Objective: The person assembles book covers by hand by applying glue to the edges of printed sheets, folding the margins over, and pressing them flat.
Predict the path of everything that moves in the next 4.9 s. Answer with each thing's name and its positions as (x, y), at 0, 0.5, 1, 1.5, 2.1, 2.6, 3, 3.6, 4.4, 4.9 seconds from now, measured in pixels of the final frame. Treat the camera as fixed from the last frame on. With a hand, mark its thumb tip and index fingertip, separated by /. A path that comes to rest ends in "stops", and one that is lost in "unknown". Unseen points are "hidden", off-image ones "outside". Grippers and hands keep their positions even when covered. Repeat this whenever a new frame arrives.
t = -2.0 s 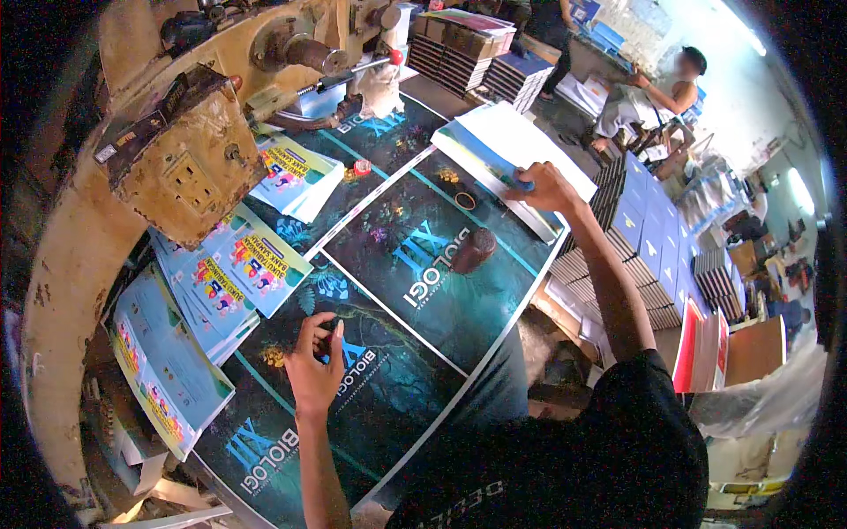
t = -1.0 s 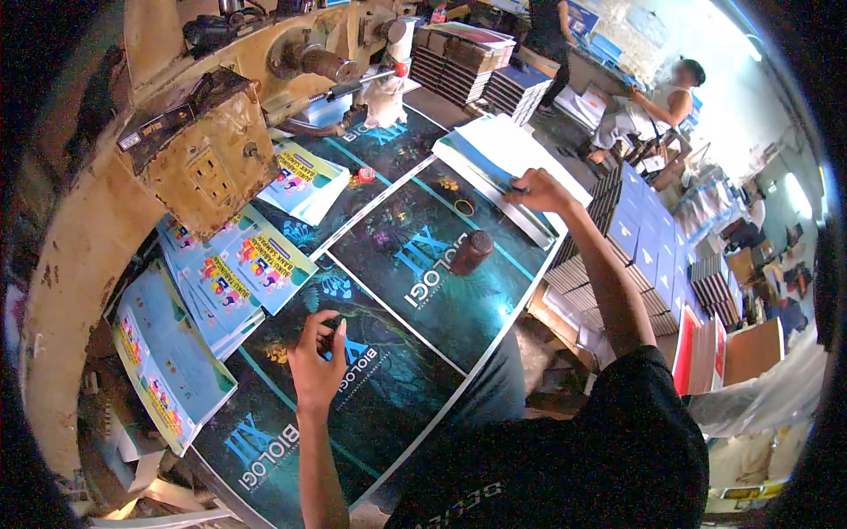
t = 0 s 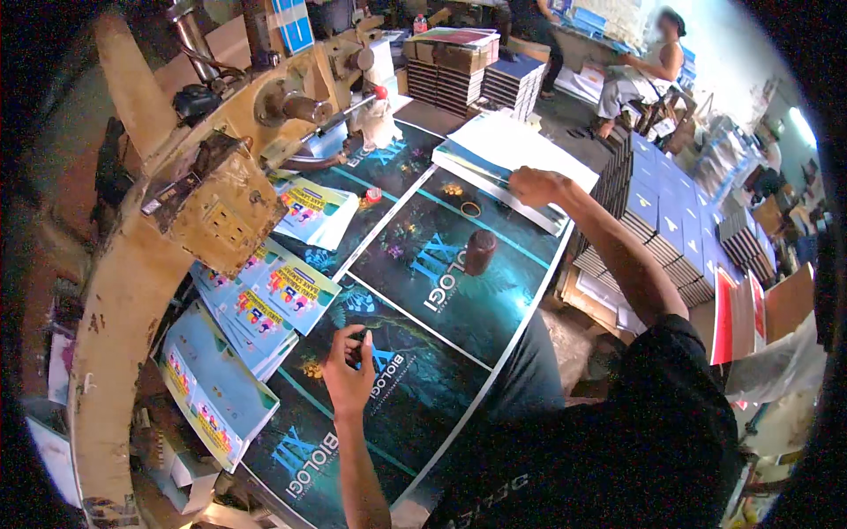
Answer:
bundle of blue and yellow printed cover sheets with white backs: (517, 153) (515, 161) (514, 160) (549, 75) (369, 341) (389, 450) (413, 410) (404, 416) (346, 393) (401, 400)
left hand: (368, 336)/(361, 329) (365, 340)/(358, 334) (366, 339)/(357, 333) (368, 334)/(360, 326) (334, 432)/(324, 403) (376, 440)/(363, 433) (348, 461)/(356, 439) (356, 461)/(366, 440) (349, 483)/(332, 461) (349, 456)/(304, 455)
right hand: (520, 194)/(524, 192) (504, 199)/(506, 190) (508, 195)/(510, 185) (606, 79)/(601, 76) (473, 340)/(476, 339) (635, 203)/(644, 118) (446, 346)/(434, 321) (440, 378)/(430, 348) (476, 306)/(424, 363) (449, 377)/(441, 362)

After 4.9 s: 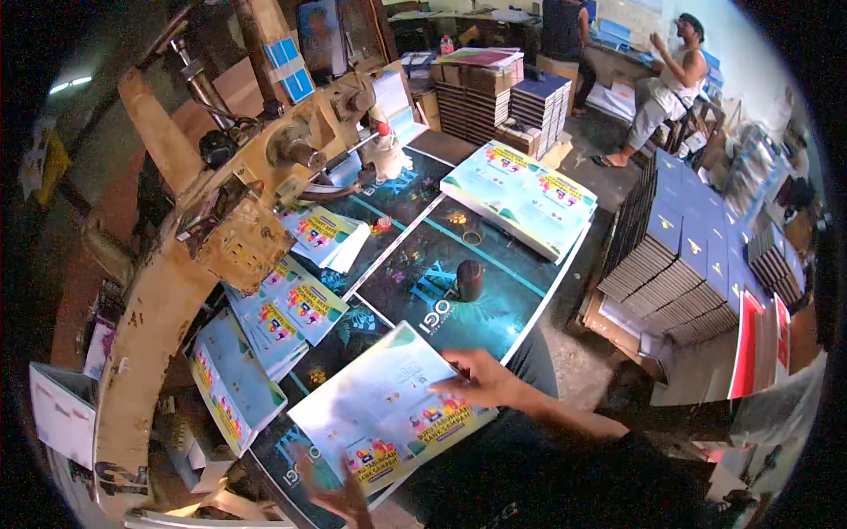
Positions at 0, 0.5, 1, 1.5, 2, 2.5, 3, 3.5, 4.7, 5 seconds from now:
bundle of blue and yellow printed cover sheets with white backs: (393, 407) (383, 409) (381, 414) (377, 401) (380, 401) (379, 410) (382, 413) (417, 416) (412, 417) (418, 413)
left hand: (342, 451)/(302, 443) (329, 465)/(304, 452) (327, 461)/(302, 459) (334, 452)/(297, 462) (337, 457)/(315, 458) (336, 462)/(319, 467) (318, 474)/(309, 474) (361, 470)/(350, 470) (403, 504)/(364, 466) (391, 502)/(366, 469)
right hand: (437, 391)/(434, 377) (447, 370)/(446, 342) (462, 364)/(462, 346) (428, 382)/(438, 368) (442, 383)/(446, 369) (450, 372)/(458, 353) (466, 360)/(464, 351) (485, 369)/(490, 362) (521, 387)/(474, 368) (514, 385)/(480, 381)

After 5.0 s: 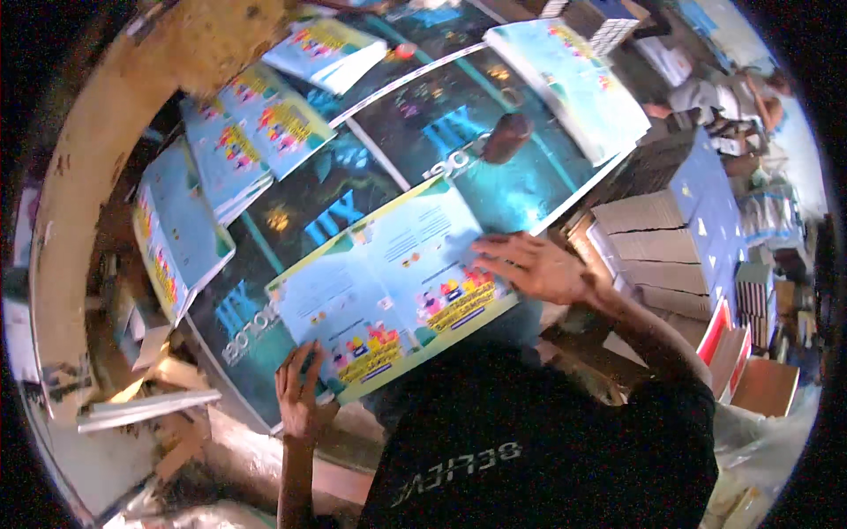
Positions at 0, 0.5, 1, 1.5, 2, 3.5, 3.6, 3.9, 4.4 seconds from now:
bundle of blue and yellow printed cover sheets with white backs: (390, 287) (391, 290) (387, 298) (370, 263) (361, 256) (355, 261) (356, 260) (361, 257) (359, 254)
left hand: (341, 393)/(317, 350) (320, 383)/(294, 345) (314, 365)/(292, 344) (311, 328)/(261, 306) (314, 320)/(251, 292) (361, 223)/(329, 188) (362, 224)/(329, 189) (365, 232)/(329, 191) (367, 234)/(331, 193)
right hand: (509, 280)/(475, 265) (492, 287)/(461, 249) (486, 287)/(462, 257) (450, 249)/(474, 209) (429, 243)/(451, 178) (419, 198)/(437, 189) (410, 202)/(427, 193) (352, 262)/(361, 236) (335, 288)/(326, 268)

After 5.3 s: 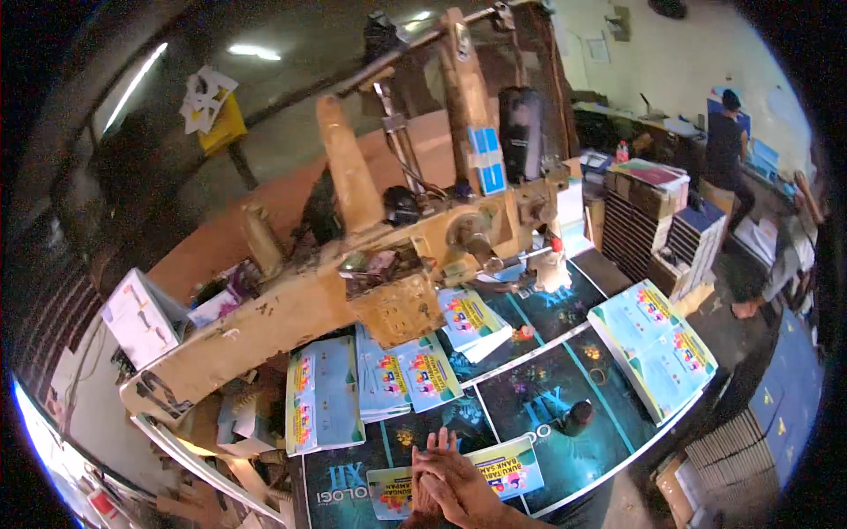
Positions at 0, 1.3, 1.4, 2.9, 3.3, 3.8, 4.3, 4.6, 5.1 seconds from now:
bundle of blue and yellow printed cover sheets with white backs: (455, 480) (457, 481) (458, 483) (452, 476) (452, 475) (460, 474) (457, 472) (460, 471) (434, 482)
dark brown cylindrical pressing tool: (576, 418) (578, 412) (578, 411) (497, 490) (513, 489) (523, 487) (545, 484) (466, 499) (427, 508)
left hand: (461, 465)/(452, 438) (475, 470)/(465, 438) (474, 468)/(465, 436) (487, 455)/(471, 422) (486, 450)/(469, 420) (511, 448)/(495, 416) (513, 453)/(497, 416) (521, 450)/(495, 418) (437, 488)/(430, 435)
right hand: (427, 484)/(421, 460) (554, 383)/(567, 372) (562, 381)/(571, 391) (472, 463)/(491, 489) (504, 457)/(526, 495) (526, 435)/(539, 480) (526, 444)/(548, 486) (467, 462)/(490, 496) (415, 472)/(423, 456)

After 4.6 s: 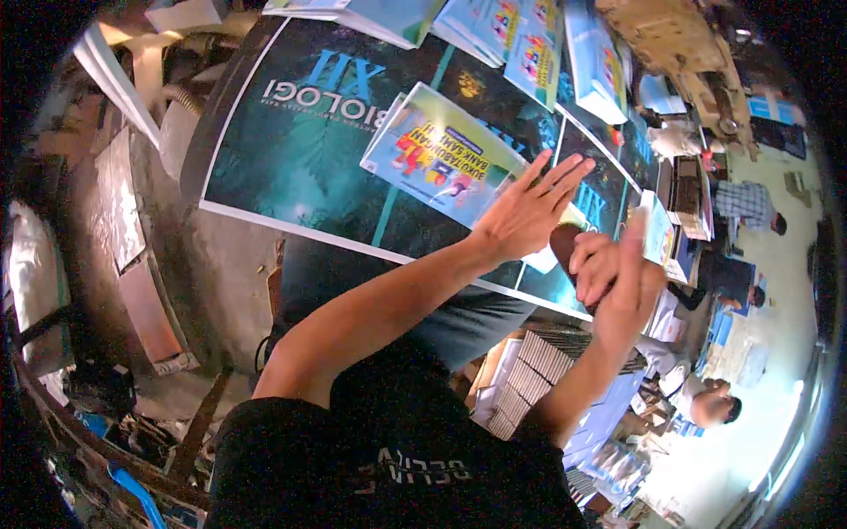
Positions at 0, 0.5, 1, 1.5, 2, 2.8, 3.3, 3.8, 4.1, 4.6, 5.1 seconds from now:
bundle of blue and yellow printed cover sheets with white backs: (474, 179) (464, 170) (479, 177) (476, 163) (458, 162) (477, 174) (488, 186) (488, 188) (484, 182) (507, 193) (487, 196)
dark brown cylindrical pressing tool: (573, 251) (458, 202) (424, 191) (369, 165) (384, 160) (509, 229) (548, 255) (613, 277) (583, 259) (616, 259) (622, 267)
left hand: (558, 223)/(579, 175) (468, 181)/(518, 119) (553, 203)/(575, 149) (559, 181)/(558, 128) (528, 167)/(520, 101) (506, 148)/(495, 85) (509, 156)/(520, 105) (493, 153)/(510, 115) (490, 149)/(502, 113) (535, 177)/(518, 148) (472, 253)/(467, 229)
right hand: (645, 226)/(589, 269) (497, 146)/(496, 132) (439, 150)/(447, 142) (436, 93)/(414, 146) (422, 68)/(415, 156) (320, 103)/(353, 159) (569, 231)/(564, 235) (648, 248)/(589, 283) (616, 227)/(568, 257) (626, 235)/(605, 247) (529, 303)/(554, 293)

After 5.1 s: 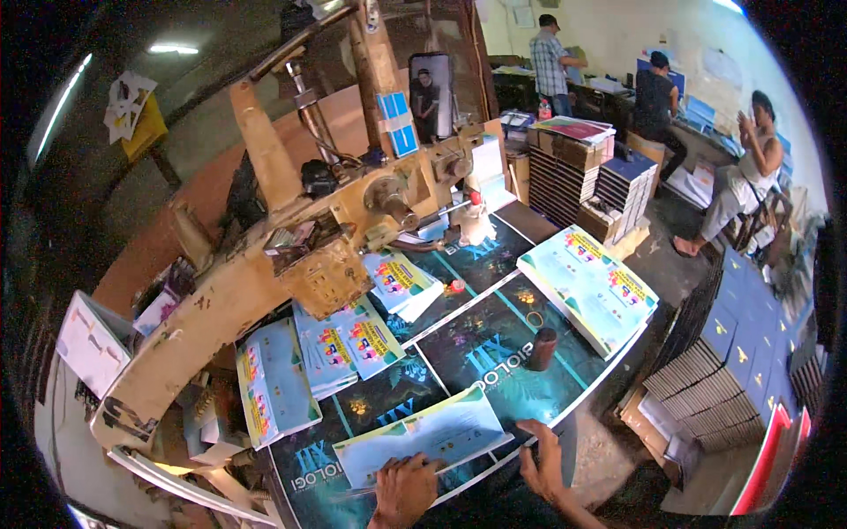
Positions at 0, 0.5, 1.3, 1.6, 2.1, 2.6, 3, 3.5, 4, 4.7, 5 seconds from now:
bundle of blue and yellow printed cover sheets with white backs: (421, 443) (404, 429) (422, 429) (415, 416) (382, 421) (416, 426) (431, 392) (359, 445) (355, 478) (329, 481) (338, 480)
left hand: (444, 474)/(435, 465) (371, 452)/(374, 439) (407, 448)/(376, 426) (434, 449)/(400, 423) (391, 446)/(356, 424) (367, 445)/(348, 427) (378, 443)/(364, 428) (341, 443)/(356, 425) (356, 442)/(376, 424) (364, 427)/(383, 408) (365, 428)/(382, 408)
right hand: (522, 448)/(529, 424) (457, 476)/(442, 448) (443, 459)/(465, 419) (432, 470)/(438, 430) (422, 474)/(426, 428) (449, 422)/(466, 399) (490, 396)/(481, 384) (409, 461)/(425, 433) (445, 516)/(449, 477) outside/(379, 514) outside/(395, 518)

